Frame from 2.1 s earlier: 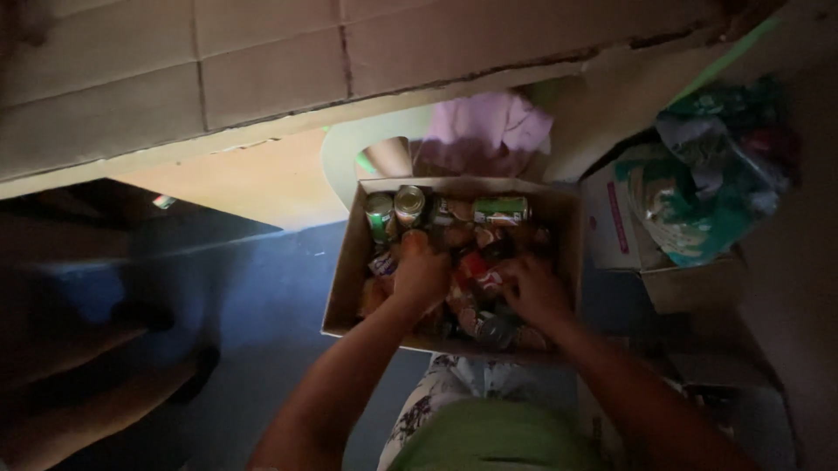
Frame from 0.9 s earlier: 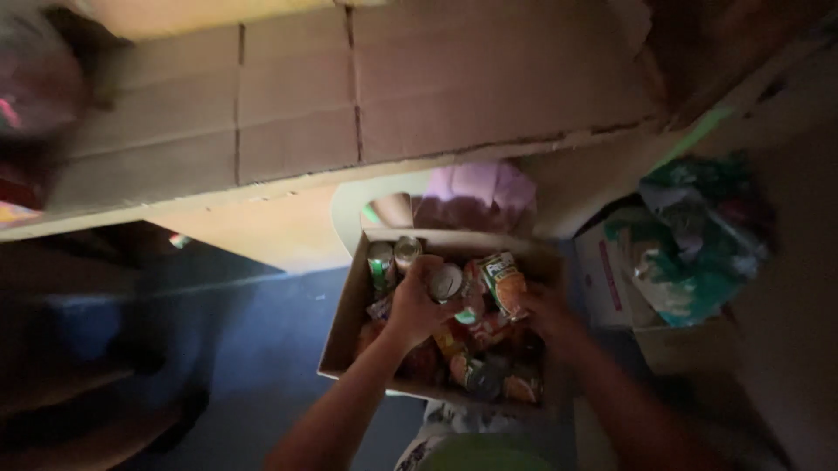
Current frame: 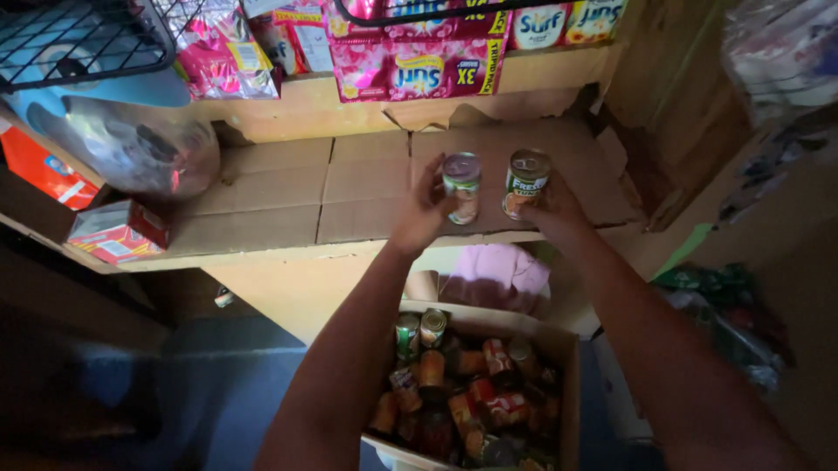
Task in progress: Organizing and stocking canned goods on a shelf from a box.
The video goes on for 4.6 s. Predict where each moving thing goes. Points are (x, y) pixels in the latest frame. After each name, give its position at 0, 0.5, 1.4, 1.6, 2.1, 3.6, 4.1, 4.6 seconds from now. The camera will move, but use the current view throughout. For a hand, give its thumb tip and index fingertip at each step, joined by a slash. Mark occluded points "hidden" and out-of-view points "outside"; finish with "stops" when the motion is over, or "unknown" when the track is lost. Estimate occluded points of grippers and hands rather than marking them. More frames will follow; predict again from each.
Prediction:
green Fresca tuna can: (525, 184) (533, 129) (473, 132) stops
green Fresca tuna can: (407, 336) (407, 336) hidden hidden hidden (420, 365) (503, 228) (532, 176)
green Fresca tuna can: (432, 327) (432, 327) (432, 327) hidden hidden (470, 343) (565, 216) (575, 167)
left hand: (464, 197)/(443, 152) (474, 203)/(454, 172) (473, 203)/(446, 166) (457, 256)/(443, 237) (426, 331)/(418, 303) (410, 368)/(414, 367) (516, 264)/(499, 223) (533, 197)/(511, 158)
right hand: (516, 210)/(531, 164) (515, 158)/(534, 128) (472, 190)/(494, 150) (480, 254)/(490, 238) (449, 319)/(428, 296) (475, 349)/(484, 339) (561, 245)/(563, 234) (579, 166)/(580, 158)

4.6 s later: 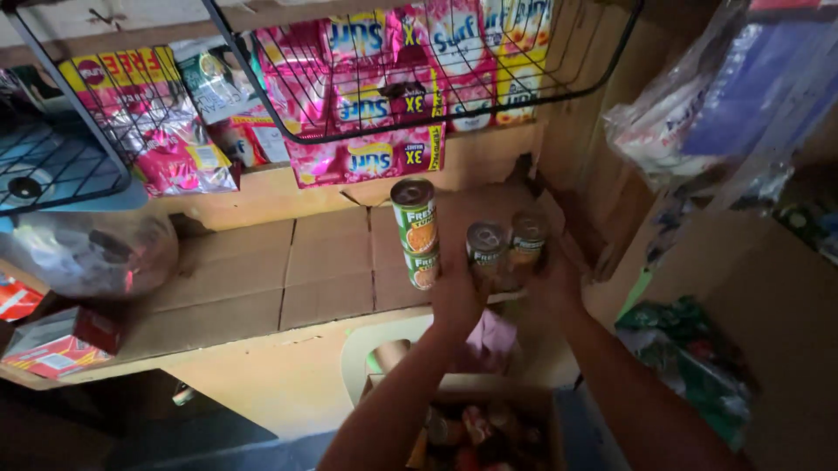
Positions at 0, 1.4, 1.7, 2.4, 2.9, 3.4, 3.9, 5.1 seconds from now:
green Fresca tuna can: (423, 268) (408, 263) (414, 269) (423, 310) outside outside outside outside
green Fresca tuna can: (416, 218) (403, 219) (406, 229) (401, 137) outside outside outside outside
green Fresca tuna can: (486, 255) (475, 259) (470, 270) (508, 272) outside outside outside outside
green Fresca tuna can: (526, 243) (478, 207) (471, 220) (556, 115) hidden hidden outside outside
left hand: (489, 276)/(464, 241) (427, 245)/(371, 221) (426, 254)/(394, 230) (444, 220)/(406, 153) outside outside outside outside
right hand: (528, 243)/(529, 235) (465, 252)/(481, 219) (461, 264)/(479, 234) (531, 242)/(516, 184) outside outside outside outside

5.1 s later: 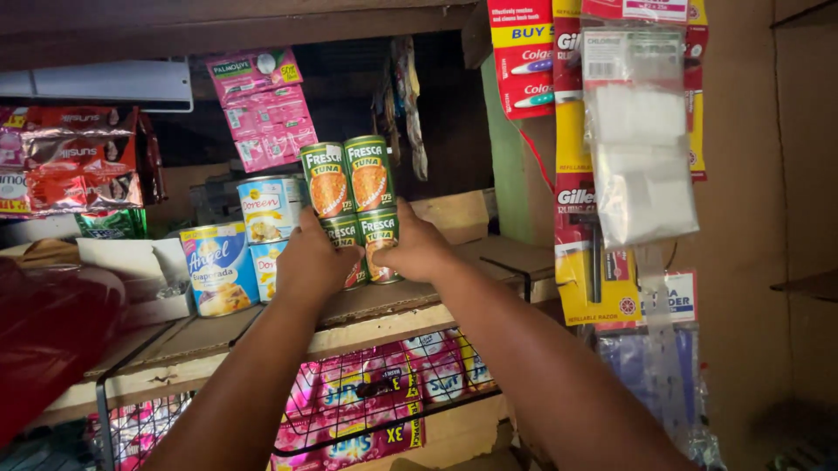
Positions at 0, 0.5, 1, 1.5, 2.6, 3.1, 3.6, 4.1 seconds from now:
left hand: (360, 253)/(312, 215) (365, 273)/(298, 209) (359, 253)/(297, 200) (357, 251)/(294, 195) outside outside outside outside
right hand: (375, 258)/(390, 199) (379, 260)/(395, 194) (377, 260)/(392, 192) (370, 262)/(403, 188) outside outside outside outside

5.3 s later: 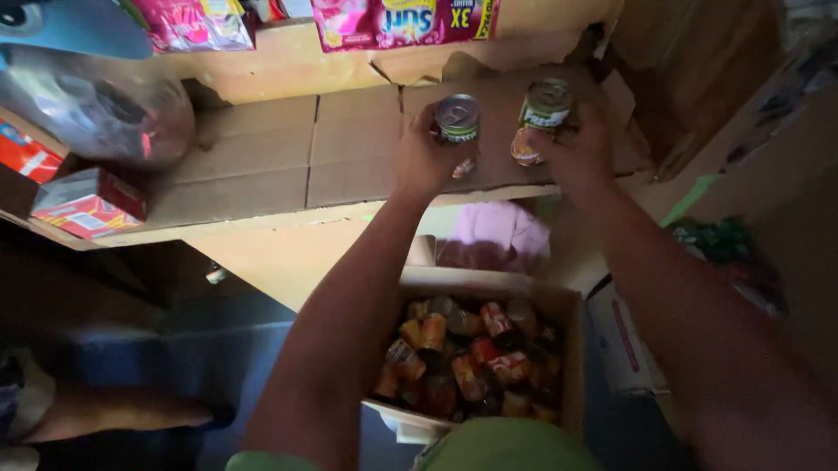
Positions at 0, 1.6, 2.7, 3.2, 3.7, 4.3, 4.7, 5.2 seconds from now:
green Fresca tuna can: (457, 133) hidden hidden hidden (473, 126) (463, 154) (488, 176) outside
green Fresca tuna can: (541, 122) hidden hidden hidden hidden (464, 76) (501, 92) hidden
right hand: (531, 134)/(553, 104) (535, 199)/(545, 179) (520, 352)/(517, 326) (523, 374)/(515, 335) (509, 324)/(508, 298) (466, 132)/(476, 93) (500, 167)/(509, 113) outside

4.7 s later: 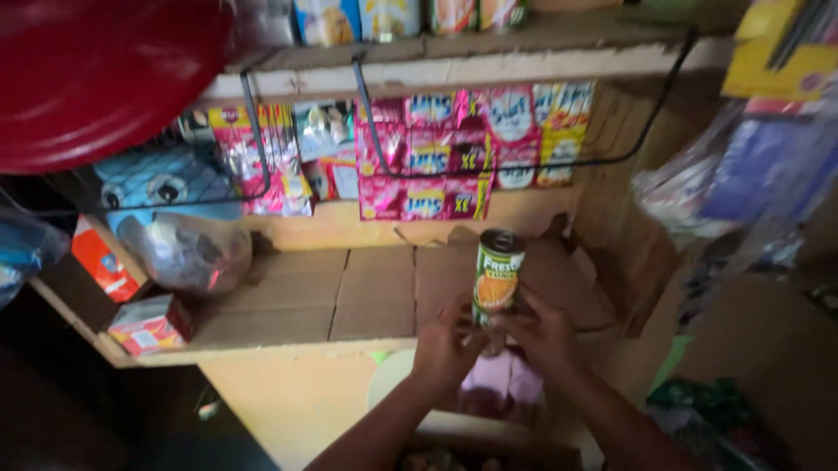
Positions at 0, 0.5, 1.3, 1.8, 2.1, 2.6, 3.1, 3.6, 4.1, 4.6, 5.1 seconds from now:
green Fresca tuna can: (490, 327) (516, 209) outside outside outside outside outside outside outside hidden hidden
green Fresca tuna can: (498, 271) (542, 73) outside outside outside outside outside outside outside hidden hidden
left hand: (487, 335)/(474, 292) (522, 208)/(496, 143) outside outside outside outside outside outside (509, 281)/(517, 262) (480, 456)/(477, 447) outside/(450, 460)
right hand: (499, 321)/(504, 283) (539, 175)/(542, 130) outside outside outside outside outside outside (513, 274)/(513, 251) (500, 458)/(499, 444) outside

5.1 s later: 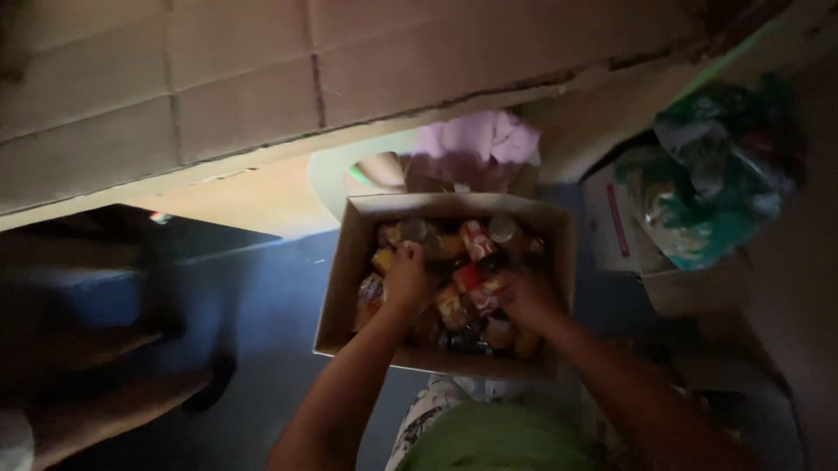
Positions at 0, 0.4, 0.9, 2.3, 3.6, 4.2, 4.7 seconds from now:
orange-labelled can: hidden hidden hidden (517, 304) (504, 306) (492, 276) (498, 168)
yellow can with blue logo: (371, 290) (371, 290) (371, 290) (371, 290) (388, 287) (434, 305) (415, 238)
left hand: (436, 274)/(425, 248) (465, 284)/(467, 266) (454, 293)/(436, 273) (474, 289)/(476, 285) (416, 278)/(399, 266) (443, 294)/(420, 253) (449, 191)/(418, 140)
right hand: (496, 302)/(495, 280) (506, 312)/(490, 278) (488, 313)/(487, 283) (529, 289)/(506, 298) (501, 292)/(496, 288) (499, 257)/(480, 255) (508, 169)/(499, 100)

